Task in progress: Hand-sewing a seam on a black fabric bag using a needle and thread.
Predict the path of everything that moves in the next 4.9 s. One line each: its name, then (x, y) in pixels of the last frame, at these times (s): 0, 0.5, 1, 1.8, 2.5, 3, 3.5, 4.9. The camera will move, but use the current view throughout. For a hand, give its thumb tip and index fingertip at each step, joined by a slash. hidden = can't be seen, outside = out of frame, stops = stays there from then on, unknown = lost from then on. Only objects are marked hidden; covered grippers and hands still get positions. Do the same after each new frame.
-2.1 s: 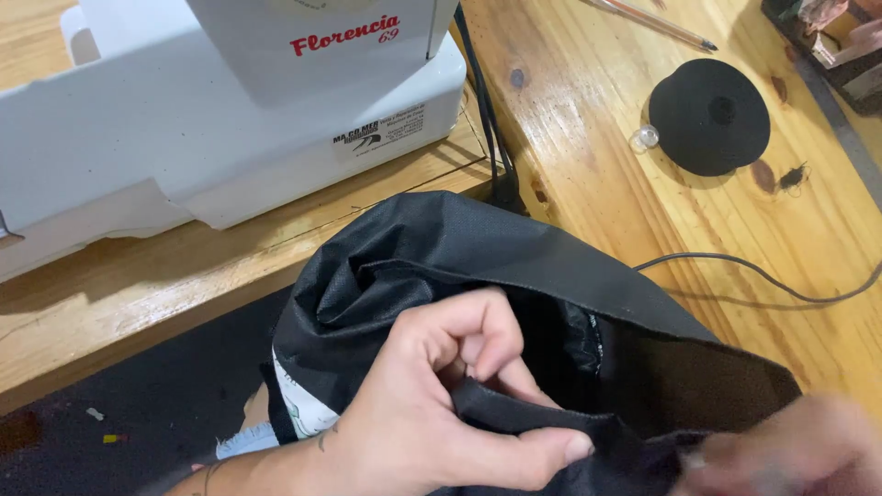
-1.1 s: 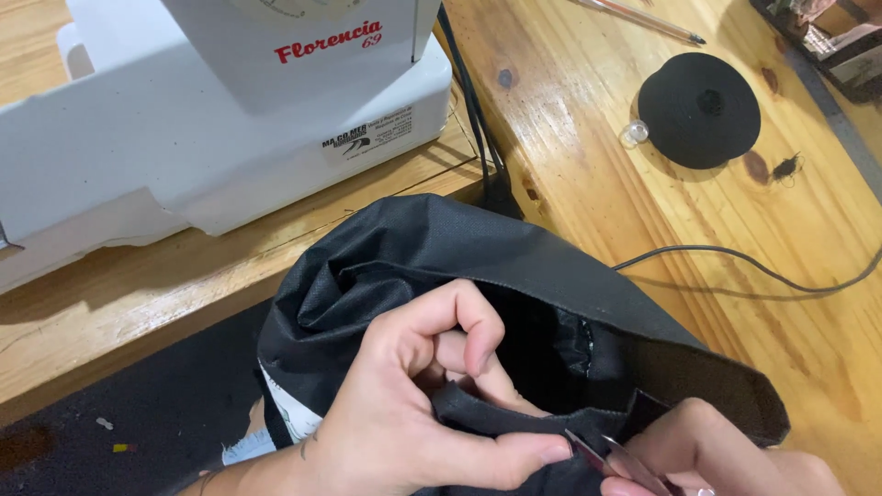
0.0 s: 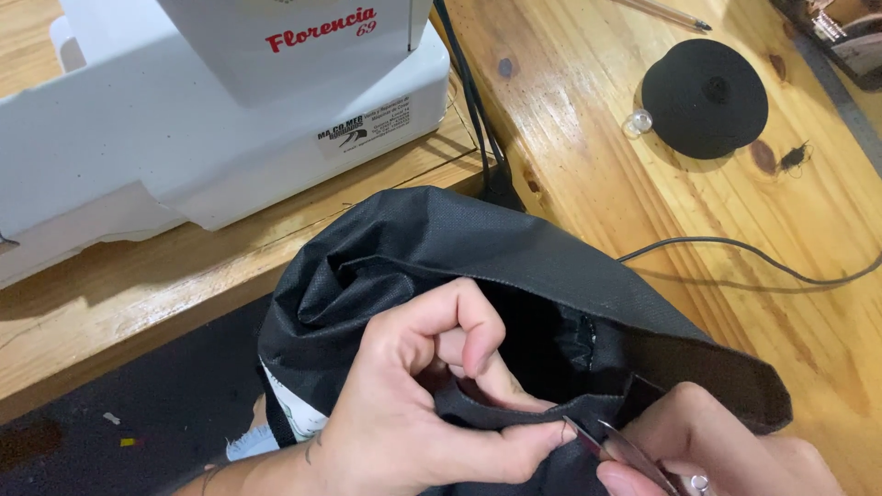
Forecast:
black fabric bag with printed panel: (504, 339) (510, 339) (505, 338) (491, 338) (463, 355) (466, 354) (472, 353) (481, 352)
left hand: (566, 435)/(468, 376) (567, 444)/(457, 373) (559, 444)/(503, 397) (566, 414)/(560, 394) (545, 481)/(513, 479) (539, 477)/(500, 482) (539, 493)/(527, 488) (548, 458)/(516, 483)
right hand: (600, 460)/(649, 495) (591, 439)/(623, 481) (595, 471)/(632, 484) unknown

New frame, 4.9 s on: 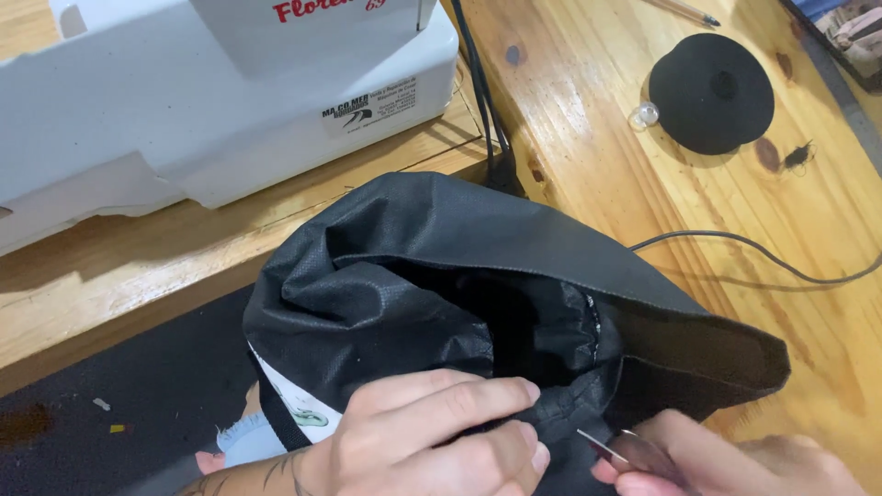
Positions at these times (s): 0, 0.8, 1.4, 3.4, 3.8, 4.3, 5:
black fabric bag with printed panel: (485, 331) (492, 331) (489, 330) (485, 330) (487, 336) (480, 334) (507, 405)
metal scissors: (648, 462) (638, 465) (636, 463) (807, 445) (705, 422) (638, 400) (803, 436)
left hand: (551, 438)/(517, 463) (554, 442)/(527, 452) (551, 460)/(528, 451) (540, 410)/(502, 439) (528, 416)/(488, 456) (575, 461)/(557, 428) (819, 433)/(792, 411)
right hand: (630, 465)/(630, 475) (610, 473)/(631, 477) (610, 466)/(629, 473) (760, 453)/outside (660, 415)/(623, 415) (621, 417)/(608, 381) (686, 430)/(631, 351)

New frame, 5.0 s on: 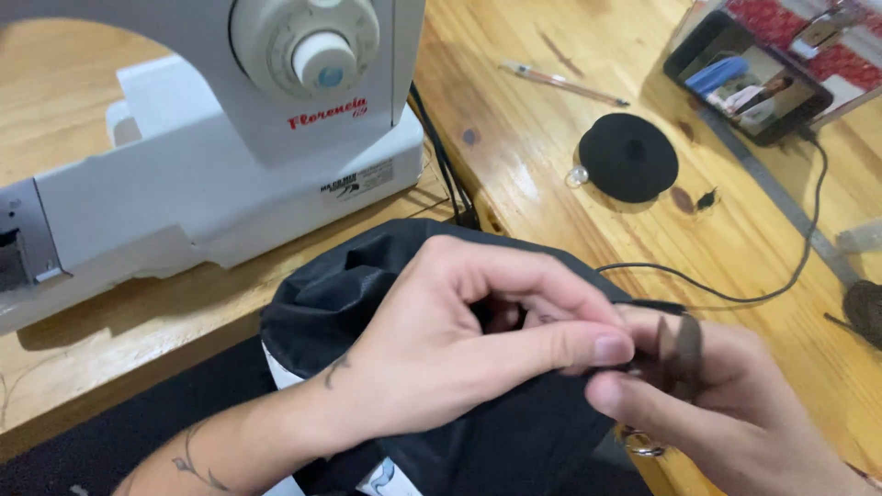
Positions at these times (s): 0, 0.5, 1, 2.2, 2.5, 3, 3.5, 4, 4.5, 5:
black fabric bag with printed panel: (462, 379) (447, 362) (431, 352) (467, 343) (482, 348) (499, 363) (501, 358) (486, 357) (479, 329) (475, 332)
metal scissors: (668, 386) (682, 359) (666, 348) (830, 167) (796, 190) (783, 431) (748, 390) (838, 198) (807, 206) (820, 197)
small clump of black thread: (707, 200) (707, 200) (707, 200) (707, 200) (707, 200) (707, 200) (707, 200) (707, 200) (709, 195) (746, 157)
left hand: (620, 347)/(617, 345) (451, 406)/(457, 327) (416, 392)/(415, 329) (392, 387)/(384, 339) (421, 395)/(418, 347) (484, 365)/(470, 357) (563, 373)/(611, 333) (555, 424)/(564, 370) (552, 439)/(554, 401) (550, 441)/(554, 404)
right hand: (595, 393)/(556, 343) (633, 335)/(621, 352) (607, 330)/(613, 349) (760, 157)/(762, 155) (763, 197)/(751, 143) (599, 412)/(628, 368) (660, 328)/(655, 363) (771, 133)/(770, 144) (739, 190)/(726, 187) (765, 153)/(754, 153)

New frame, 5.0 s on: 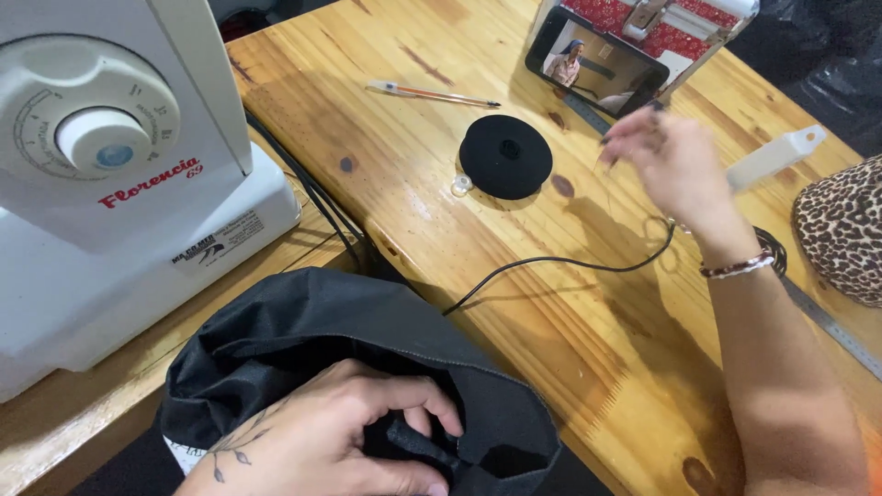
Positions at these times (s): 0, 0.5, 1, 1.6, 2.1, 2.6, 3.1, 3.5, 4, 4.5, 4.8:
black fabric bag with printed panel: (361, 389) (358, 392) (360, 396) (363, 399) (360, 401) (353, 412) (323, 453) outside outside hidden hidden
metal scissors: (667, 172) (671, 186) (645, 167) (656, 179) (630, 177) (654, 165) (616, 185) (653, 321) outside hidden hidden
small clump of black thread: (605, 143) (603, 204) (617, 197) (585, 176) (585, 179) (586, 181) (586, 183) (586, 183) (586, 183) (586, 183) hidden
left hand: (448, 487)/(455, 441) (448, 489)/(456, 446) outside/(454, 452) outside/(455, 453) outside/(456, 456) outside/(445, 465) (306, 489)/(295, 458) outside unknown
right hand: (616, 140)/(607, 140) (613, 197)/(607, 203) (602, 188)/(597, 195) (604, 154)/(598, 149) (587, 177)/(594, 187) (580, 184)/(597, 177) (566, 194)/(593, 150) (615, 284)/(625, 303) (567, 464)/(553, 369) unknown

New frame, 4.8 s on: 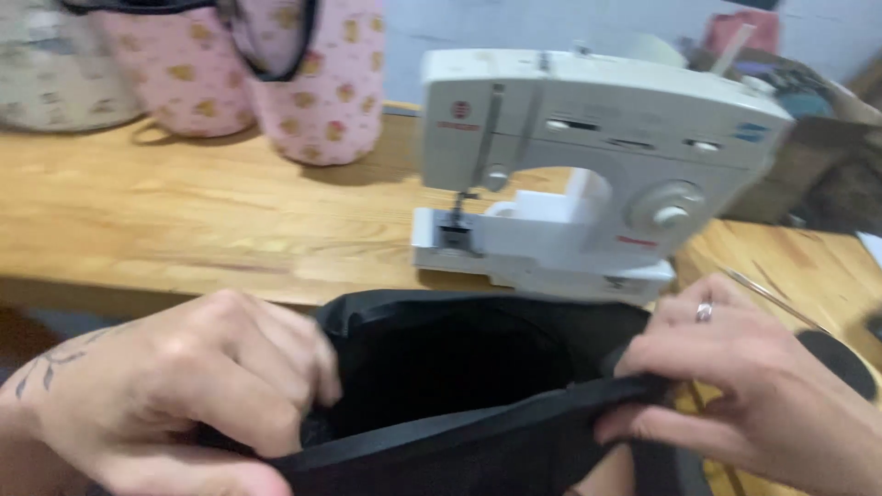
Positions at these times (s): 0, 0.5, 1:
black fabric bag with printed panel: (469, 406) (257, 379) (240, 352)
left hand: (277, 486)/(240, 459) (30, 348)/(32, 363) (149, 455)/(211, 379)
right hand: (604, 433)/(623, 405) (413, 308)/(429, 299) (311, 368)/(366, 305)

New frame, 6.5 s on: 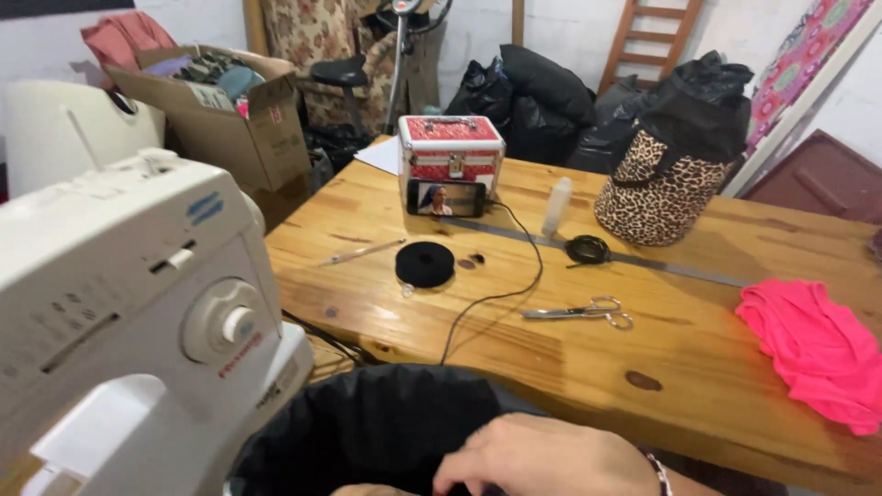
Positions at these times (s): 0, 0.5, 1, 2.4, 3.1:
black fabric bag with printed panel: (379, 434) (437, 408) (404, 381) (410, 397) (387, 376)
metal scissors: (582, 313) (582, 313) (582, 313) hidden (478, 376)
right hand: outside (532, 404)/(519, 388) (498, 355)/(505, 373) (561, 353)/(562, 363) (475, 367)/(482, 378)

